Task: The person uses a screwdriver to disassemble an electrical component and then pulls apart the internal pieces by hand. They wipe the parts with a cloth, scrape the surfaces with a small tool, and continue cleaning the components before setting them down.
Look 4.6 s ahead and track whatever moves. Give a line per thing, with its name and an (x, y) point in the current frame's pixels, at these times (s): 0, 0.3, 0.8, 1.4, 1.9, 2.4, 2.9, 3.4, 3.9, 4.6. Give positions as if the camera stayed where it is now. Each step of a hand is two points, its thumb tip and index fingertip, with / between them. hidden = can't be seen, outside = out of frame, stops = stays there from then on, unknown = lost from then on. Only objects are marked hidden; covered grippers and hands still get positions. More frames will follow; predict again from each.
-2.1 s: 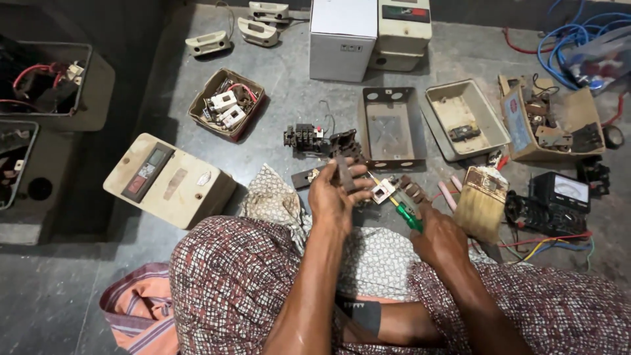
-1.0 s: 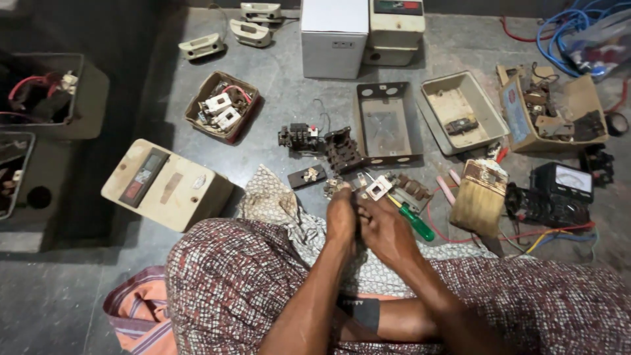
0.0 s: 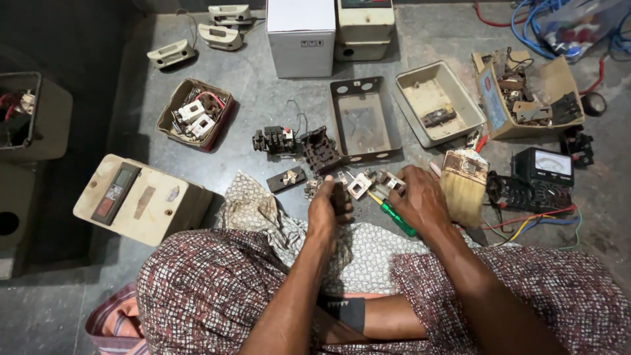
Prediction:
small gray iron core block: (340, 199) (341, 199) (339, 199) (352, 203) (373, 205) (398, 206) stops
wide paintbrush: (464, 181) (464, 181) (464, 181) (464, 181) (464, 181) (476, 169) (480, 164) (481, 163) (482, 171) (482, 171)
pink-handled pliers: (436, 171) (436, 171) (436, 171) (436, 171) (436, 171) (436, 171) (436, 171) (436, 171) (440, 183) (444, 216)
left hand: (326, 181)/(345, 189) (327, 181)/(345, 189) (326, 179)/(346, 190) (346, 187)/(358, 194) (368, 184)/(378, 191) (393, 188)/(407, 196) (392, 192)/(405, 196) (393, 191)/(406, 196) stops
right hand: (394, 193)/(404, 178) (396, 193)/(399, 166) (409, 179)/(404, 173) (398, 189)/(398, 179) (407, 196)/(407, 174) (453, 193)/(438, 176) (487, 185)/(474, 157) (448, 192)/(457, 171) (437, 202)/(457, 177) (448, 200)/(460, 175)

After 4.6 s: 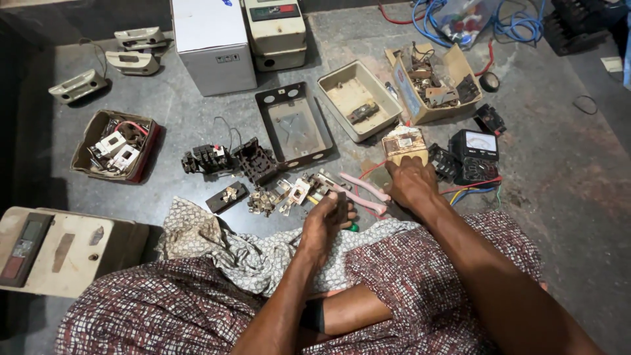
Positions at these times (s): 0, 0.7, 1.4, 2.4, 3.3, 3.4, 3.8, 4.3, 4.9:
small gray iron core block: (340, 209) (338, 206) hidden (345, 195) (299, 200) hidden hidden hidden hidden
round gray-green sanding disc: hidden (383, 160) (328, 203) (305, 195) (292, 205) (291, 202) (295, 201) (302, 209) (305, 207)
left hand: (332, 195)/(347, 198) (319, 193)/(340, 192) (315, 192)/(332, 186) (272, 174)/(312, 160) (257, 181)/(301, 164) (255, 185)/(295, 168) (258, 183)/(297, 169) (271, 185)/(307, 183) (293, 198)/(304, 192)
right hand: (383, 191)/(390, 166) (371, 174)/(392, 147) (349, 192)/(338, 185) (354, 186)/(347, 182) (296, 203)/(295, 180) (296, 225)/(289, 205) (303, 231)/(299, 207) (305, 212)/(304, 188) (354, 180)/(350, 175)

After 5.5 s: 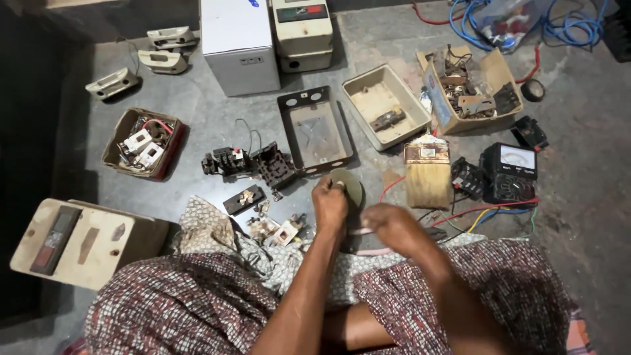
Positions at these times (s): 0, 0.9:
left hand: (341, 182)/(346, 175) (346, 211)/(345, 172)
right hand: (369, 225)/(366, 220) (362, 200)/(373, 180)

